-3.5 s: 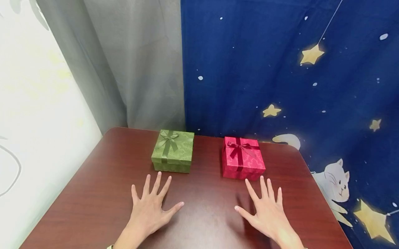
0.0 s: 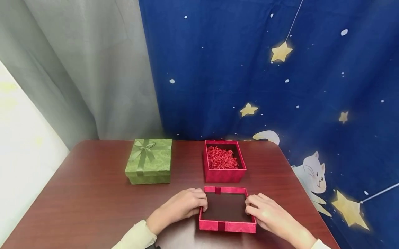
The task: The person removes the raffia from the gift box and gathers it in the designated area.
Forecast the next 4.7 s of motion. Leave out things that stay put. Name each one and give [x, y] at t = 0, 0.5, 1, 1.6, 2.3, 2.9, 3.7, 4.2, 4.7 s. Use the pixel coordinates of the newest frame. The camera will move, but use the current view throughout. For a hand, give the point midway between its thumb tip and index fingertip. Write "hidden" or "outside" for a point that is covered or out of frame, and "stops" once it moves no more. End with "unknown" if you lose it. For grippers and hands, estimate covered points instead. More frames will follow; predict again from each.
large red raffia bunch: [222, 158] [222, 158] [222, 158] [222, 158] [218, 159] [215, 159] [253, 142] [256, 161] [257, 163]
left hand: [200, 211] [206, 218] [207, 216] [208, 159] [207, 156] stops
right hand: [247, 213] [248, 217] [247, 217] [225, 166] unknown

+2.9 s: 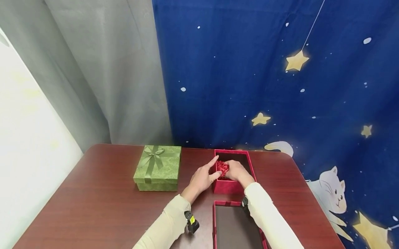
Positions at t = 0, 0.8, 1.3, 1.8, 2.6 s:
large red raffia bunch: [224, 169] [265, 153] [267, 172] [269, 175] [273, 179]
left hand: [216, 164] [216, 164] [216, 164] [216, 164] [204, 176]
right hand: [219, 172] [262, 148] [267, 166] unknown

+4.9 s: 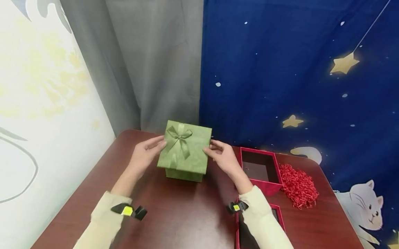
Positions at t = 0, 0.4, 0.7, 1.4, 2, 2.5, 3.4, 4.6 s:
green gift box lid: [185, 147] [180, 205] [177, 211] [177, 212] stops
small red raffia bunch: hidden [193, 158] [193, 158] [193, 158] [193, 158] [193, 158] [197, 162] [151, 157]
left hand: [161, 142] [150, 205] [150, 210] [150, 211] [155, 202] [182, 162] [196, 164] [144, 150]
right hand: [204, 148] [205, 210] [201, 220] [196, 223] [197, 216] [198, 161] [198, 156] [198, 155]

